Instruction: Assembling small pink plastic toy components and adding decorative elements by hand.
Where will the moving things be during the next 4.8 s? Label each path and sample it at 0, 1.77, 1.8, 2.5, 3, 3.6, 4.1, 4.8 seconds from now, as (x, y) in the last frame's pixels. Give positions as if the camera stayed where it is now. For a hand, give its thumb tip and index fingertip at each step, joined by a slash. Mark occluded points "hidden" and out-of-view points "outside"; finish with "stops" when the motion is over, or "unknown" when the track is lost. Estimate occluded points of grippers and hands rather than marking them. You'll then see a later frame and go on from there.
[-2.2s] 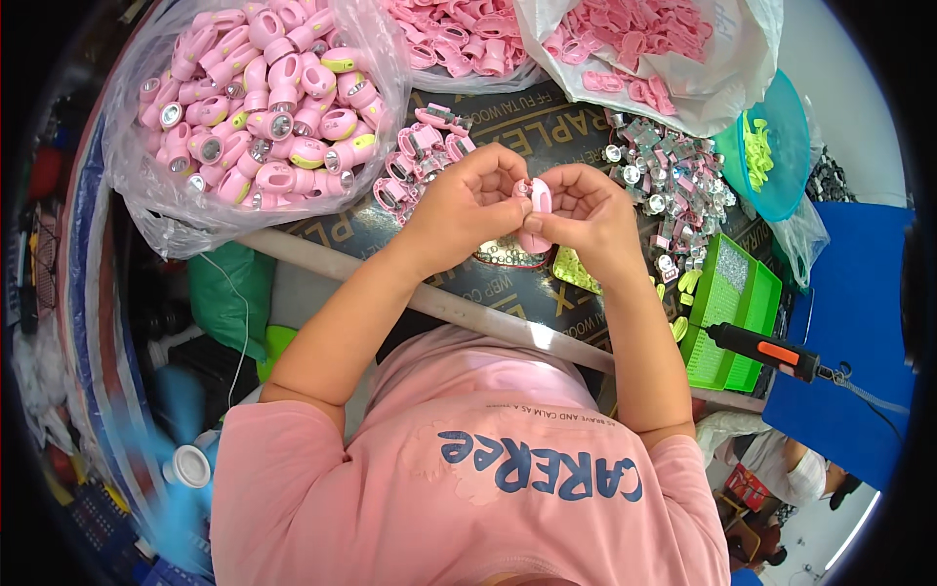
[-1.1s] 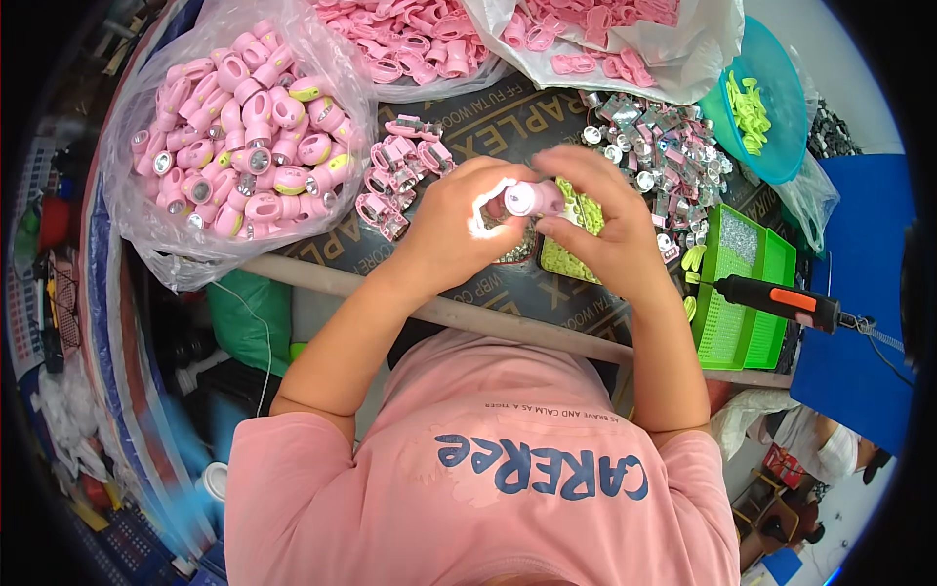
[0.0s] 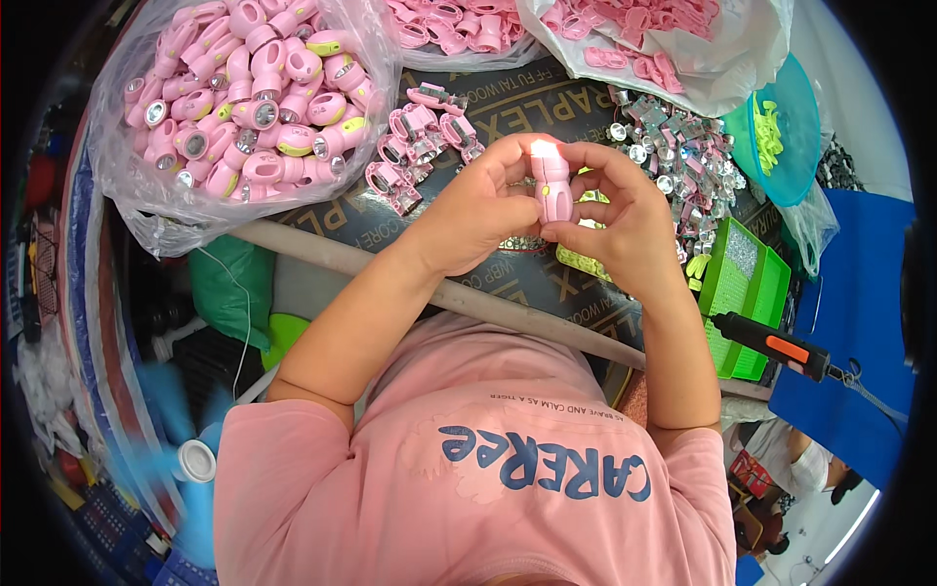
pink flashlight body half with reflector: (543, 183) (520, 179) (520, 179) (511, 188) (514, 180) (514, 182) (513, 181) (486, 181)
pink plastic shell half: (558, 182) (544, 105) stops
left hand: (545, 202)/(557, 147) (530, 202)/(538, 166) (528, 203)/(538, 169) (518, 205)/(527, 185) (516, 201)/(527, 175) (515, 200)/(527, 169) (513, 195)/(528, 177) (488, 178)/(506, 149)
right hand: (549, 229)/(561, 154) (542, 173)/(531, 148) (542, 174)/(532, 149) (524, 180)/(519, 155) (534, 174)/(537, 167) (529, 173)/(539, 164) (530, 153)/(527, 162) (495, 36)/(497, 32)

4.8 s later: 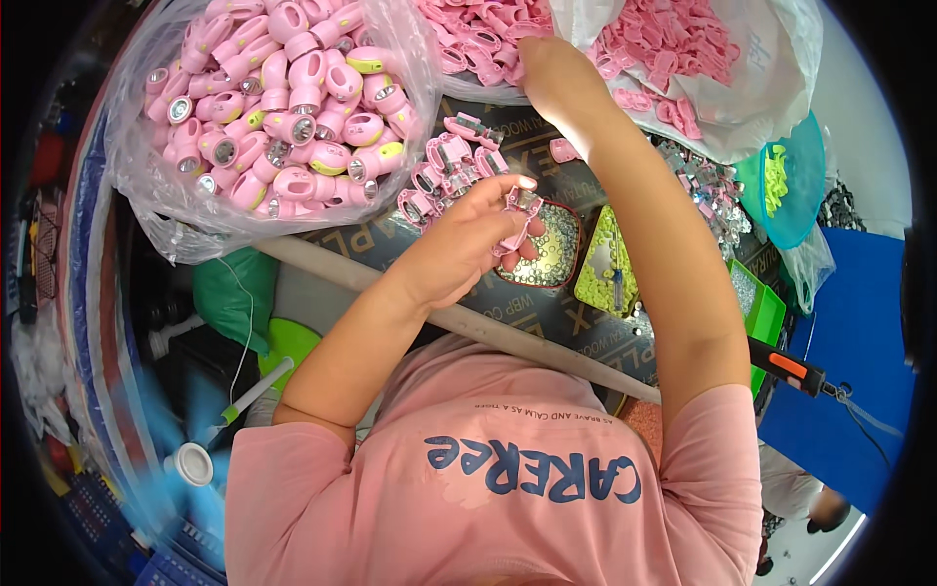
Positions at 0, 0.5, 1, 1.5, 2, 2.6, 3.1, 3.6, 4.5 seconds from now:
pink flashlight body half with reflector: (517, 218) (528, 225) (523, 219) (535, 219) (537, 195) (515, 183) (538, 185) (562, 191) (561, 189)
pink plastic shell half: hidden (550, 69) (587, 183) (587, 179) (600, 181) stops
small yellow-green switch button: hidden hidden hidden hidden hidden (559, 210) (580, 222) (589, 221) (570, 209)
left hand: (520, 217)/(536, 188) (512, 203)/(541, 191) (519, 213)/(541, 191) (522, 205)/(551, 182) (519, 170)/(552, 163) (495, 155)/(532, 148) (520, 176)/(521, 149) (545, 194)/(544, 154) (557, 212)/(550, 163)
right hand: (529, 68)/(530, 64) (573, 82)/(568, 68) (617, 189)/(614, 176) (600, 190)/(601, 170) (557, 224)/(563, 205) (565, 215)/(566, 210) (580, 229)/(580, 210) (589, 227)/(595, 213) (580, 221)/(587, 207)

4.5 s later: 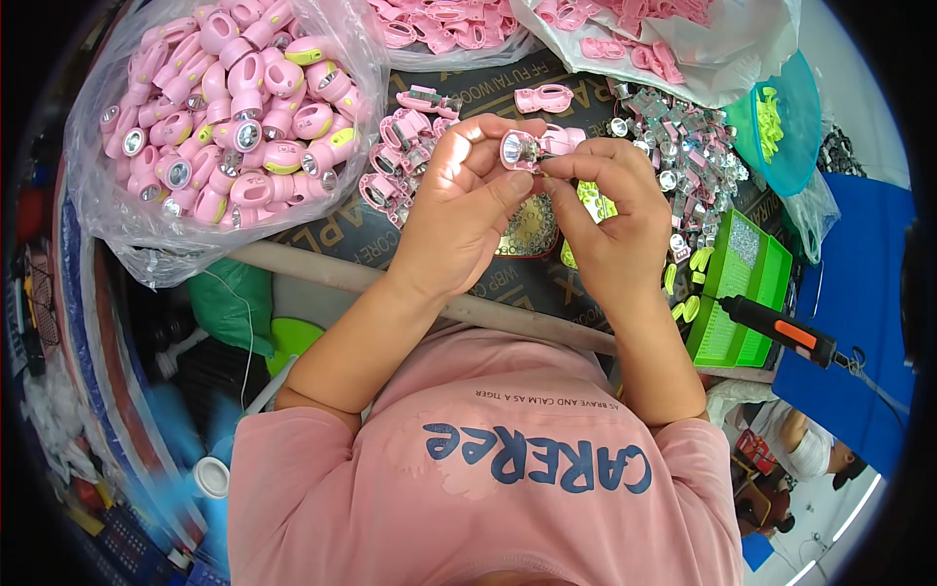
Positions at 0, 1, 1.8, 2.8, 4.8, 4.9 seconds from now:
pink flashlight body half with reflector: (526, 151) (524, 144) (494, 163) (484, 191) (483, 214) (486, 214)
pink plastic shell half: (543, 98) (543, 98) (526, 97) (568, 130) (522, 99) (522, 99)
small yellow-green switch button: (539, 171) (530, 162) (485, 176) (480, 175) hidden hidden
left hand: (524, 176)/(511, 124) (506, 173)/(488, 113) (457, 163)/(475, 119) (462, 147)/(507, 152) (467, 169)/(505, 182) (468, 168)/(506, 182)
right hand: (553, 183)/(558, 167) (555, 187)/(548, 164) (532, 103)/(513, 79) (581, 153)/(575, 111) (499, 51)/(482, 42) (504, 63)/(487, 55)

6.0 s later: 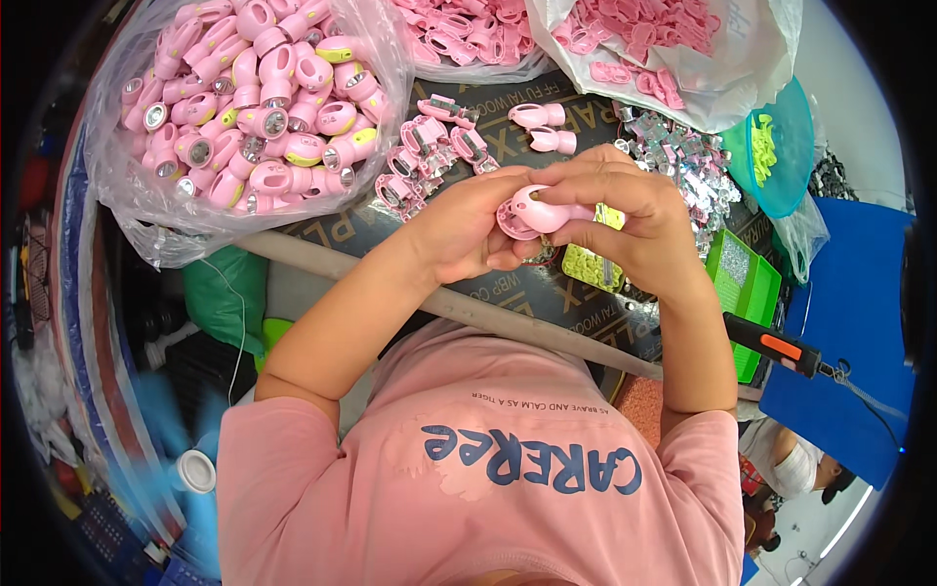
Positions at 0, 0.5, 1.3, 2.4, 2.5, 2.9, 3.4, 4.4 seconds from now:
pink flashlight body half with reflector: (524, 226) (526, 230) (538, 212) (536, 211) (533, 207) (534, 209) (609, 220) (730, 279)
pink plastic shell half: (548, 211) (544, 216) (543, 195) (539, 194) (536, 189) (538, 192) (616, 203) (741, 269)
left hand: (530, 167)/(566, 196) (535, 171)/(572, 201) (540, 170)/(571, 199) (531, 158)/(566, 198) (526, 154)/(560, 197) (528, 154)/(554, 201) (591, 153)/(615, 188) (585, 257)/(586, 255)
right hand: (561, 240)/(545, 198) (560, 243)/(539, 201) (566, 226)/(546, 177) (567, 230)/(547, 178) (566, 230)/(544, 174) (567, 225)/(546, 173) (620, 226)/(630, 182) (719, 281)/(746, 246)

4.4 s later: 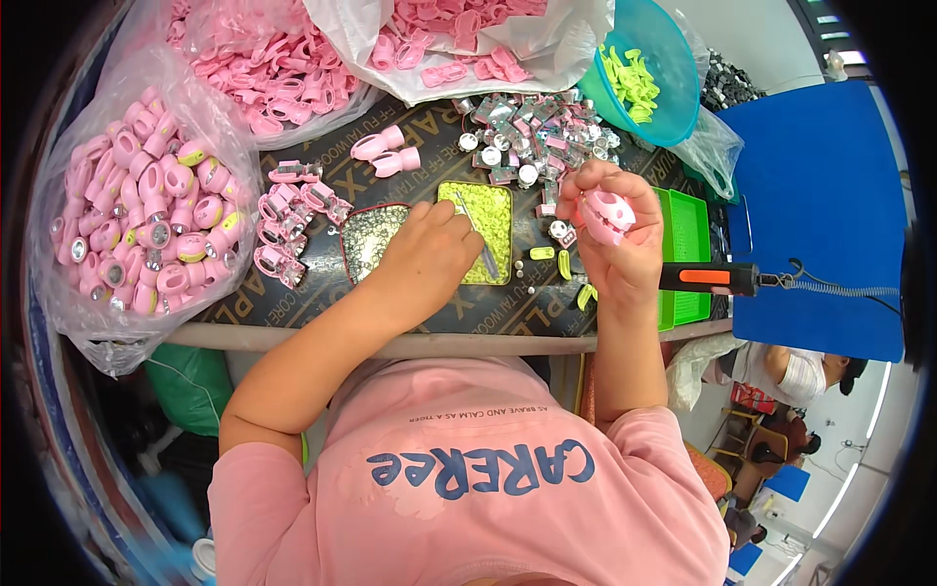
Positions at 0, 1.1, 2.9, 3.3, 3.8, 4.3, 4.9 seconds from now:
pink flashlight body half with reflector: (602, 226) (576, 237) (470, 231) (480, 237) (469, 237) (473, 233) (482, 231)
pink plastic shell half: (611, 211) (581, 217) (469, 208) (480, 214) (467, 210) (472, 209) (482, 205)
left hand: (463, 258)/(464, 255) (406, 251)/(411, 237) (411, 221)/(414, 211) (425, 231)/(427, 221) (416, 237)/(416, 228) (406, 228)/(405, 219) (426, 240)/(415, 203)
right hand: (590, 232)/(607, 184) (570, 238)/(581, 190) (473, 244)/(464, 178) (473, 245)/(474, 170) (461, 248)/(464, 168) (467, 238)/(467, 173) (483, 228)/(488, 170)

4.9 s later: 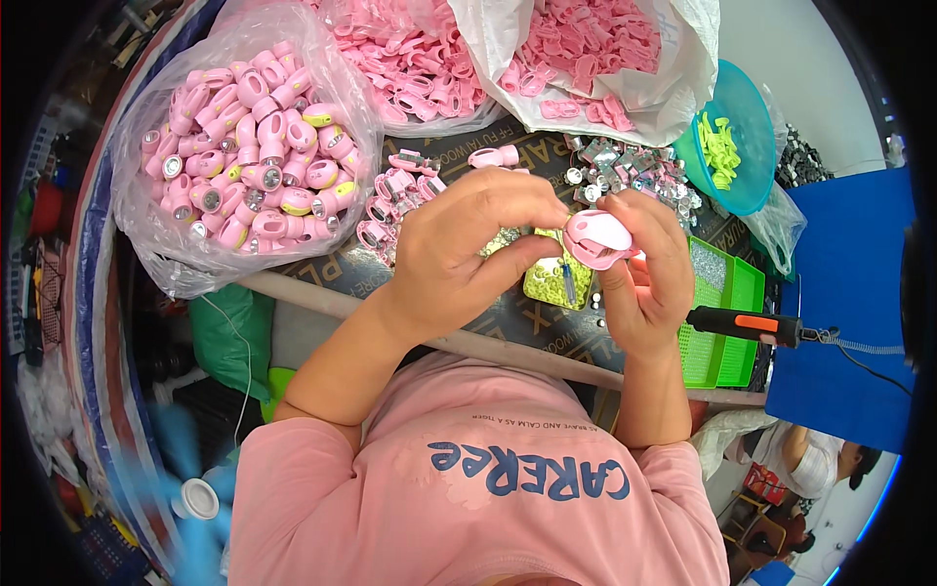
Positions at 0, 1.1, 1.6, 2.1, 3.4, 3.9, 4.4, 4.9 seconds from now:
pink flashlight body half with reflector: (596, 252) (587, 221) (577, 226) (569, 214) (549, 223) (553, 241) (553, 233) (556, 240)
pink plastic shell half: (600, 231) (591, 200) (584, 211) (580, 199) (552, 206) (558, 225) (560, 218) (563, 227)
left hand: (547, 250)/(553, 215) (558, 229)/(580, 178) (558, 233)/(592, 179) (546, 241)/(564, 176) (550, 247)/(554, 187) (543, 258)/(563, 209) stops
right hand: (593, 251)/(610, 204) (589, 239)/(612, 194) (584, 252)/(608, 197) (583, 287)/(628, 174) (581, 237)/(585, 187) (593, 240)/(582, 212) (596, 242)/(591, 210) (566, 257)/(590, 212)

